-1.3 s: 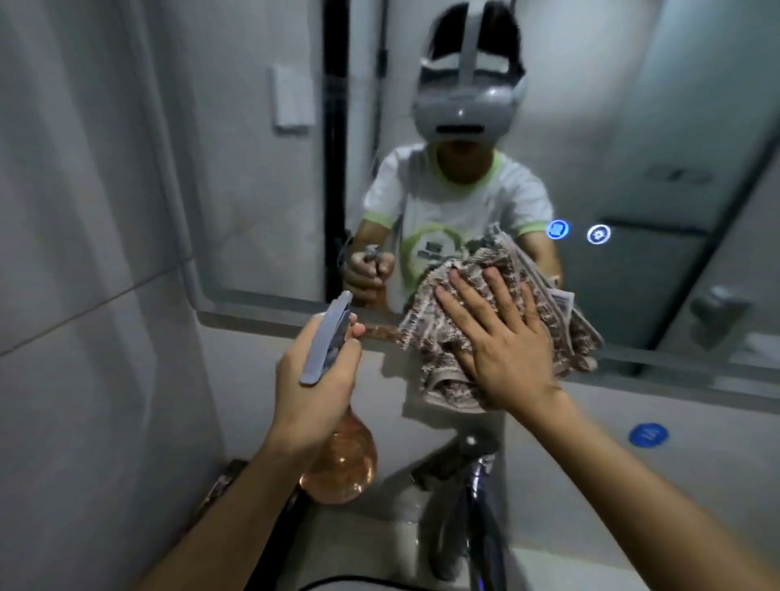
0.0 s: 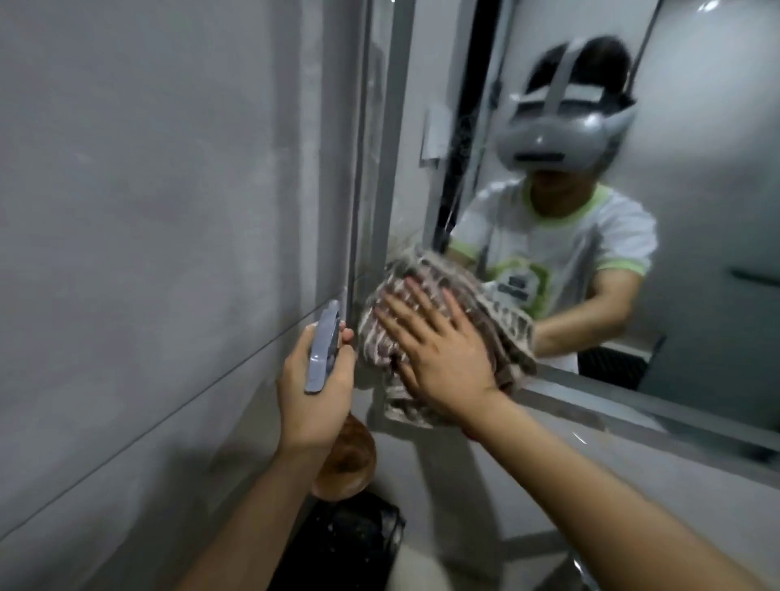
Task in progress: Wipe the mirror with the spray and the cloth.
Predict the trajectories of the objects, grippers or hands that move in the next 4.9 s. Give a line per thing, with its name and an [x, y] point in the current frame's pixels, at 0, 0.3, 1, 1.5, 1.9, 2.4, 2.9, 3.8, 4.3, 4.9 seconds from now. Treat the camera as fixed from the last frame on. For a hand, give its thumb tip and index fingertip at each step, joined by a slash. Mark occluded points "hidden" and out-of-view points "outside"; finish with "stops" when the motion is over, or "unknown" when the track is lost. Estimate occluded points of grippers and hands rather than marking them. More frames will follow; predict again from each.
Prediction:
orange spray bottle with gray trigger: [338, 420] [323, 418] [366, 365] [613, 320] [769, 295] [438, 249] [554, 240] outside outside hidden
brown striped cloth: [441, 339] [446, 307] [509, 221] outside outside [597, 104] outside outside outside hidden
left hand: [347, 338]/[359, 327] [334, 324]/[337, 330] [395, 259]/[401, 251] [726, 162]/[751, 150] outside [488, 106]/[501, 101] [648, 98]/[652, 87] outside outside unknown
right hand: [402, 353]/[386, 304] [400, 317]/[387, 267] [479, 224]/[467, 165] outside outside [488, 143]/outside outside outside outside unknown

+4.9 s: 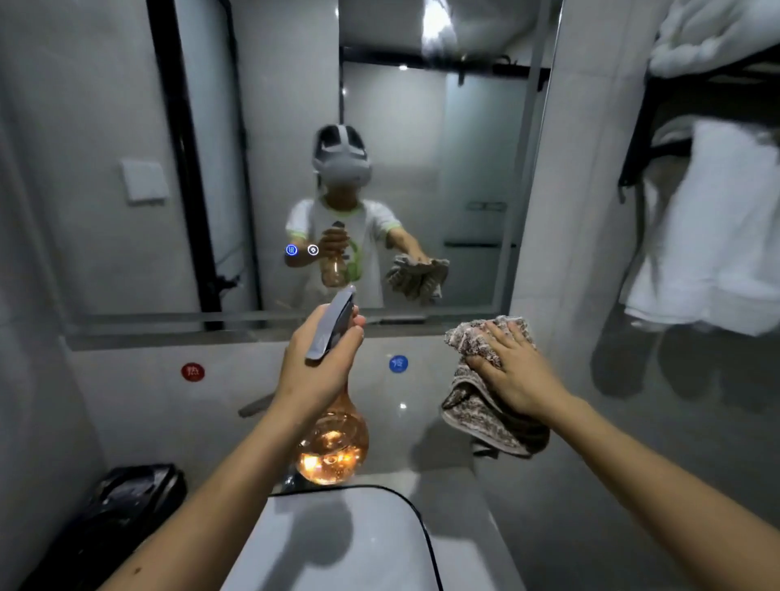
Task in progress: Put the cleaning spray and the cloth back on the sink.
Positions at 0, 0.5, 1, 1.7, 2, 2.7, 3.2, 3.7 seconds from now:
orange spray bottle with gray trigger: [333, 402] outside outside outside outside outside stops
brown striped cloth: [494, 388] outside outside outside outside outside outside outside
left hand: [361, 322]/[367, 316] [448, 523]/[448, 504] outside outside outside outside outside outside
right hand: [466, 354]/[475, 320] [556, 549]/[557, 492] outside outside outside outside outside outside

